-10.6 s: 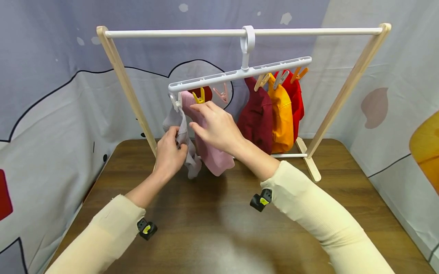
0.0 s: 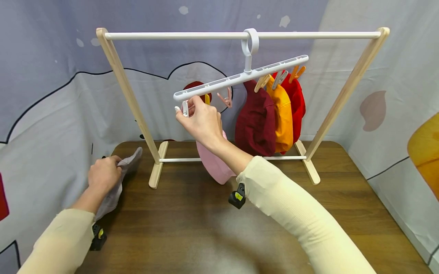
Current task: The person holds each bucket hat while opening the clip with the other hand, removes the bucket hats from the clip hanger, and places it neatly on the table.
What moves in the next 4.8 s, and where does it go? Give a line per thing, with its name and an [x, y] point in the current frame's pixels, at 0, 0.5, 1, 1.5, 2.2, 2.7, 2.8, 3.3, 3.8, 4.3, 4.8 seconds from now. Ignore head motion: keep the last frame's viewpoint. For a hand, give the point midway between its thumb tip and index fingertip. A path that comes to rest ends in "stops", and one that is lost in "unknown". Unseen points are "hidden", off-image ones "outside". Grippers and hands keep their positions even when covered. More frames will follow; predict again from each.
gray bucket hat: [115, 190] [121, 195] [121, 194] [118, 191] [114, 191] [115, 200] stops
left hand: [122, 163] [130, 169] [138, 177] [145, 185] [139, 187] [135, 190] [135, 190] [136, 191] [139, 193] [142, 195] [152, 188]

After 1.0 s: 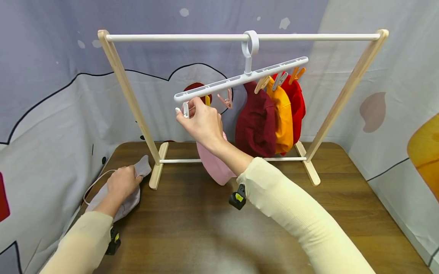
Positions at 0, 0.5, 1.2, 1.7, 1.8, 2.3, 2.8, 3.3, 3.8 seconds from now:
gray bucket hat: [122, 194] [119, 192] [115, 191] [116, 201] stops
left hand: [139, 177] [145, 186] [140, 188] [135, 191] [135, 190] [137, 192] [140, 194] [143, 196] [153, 188]

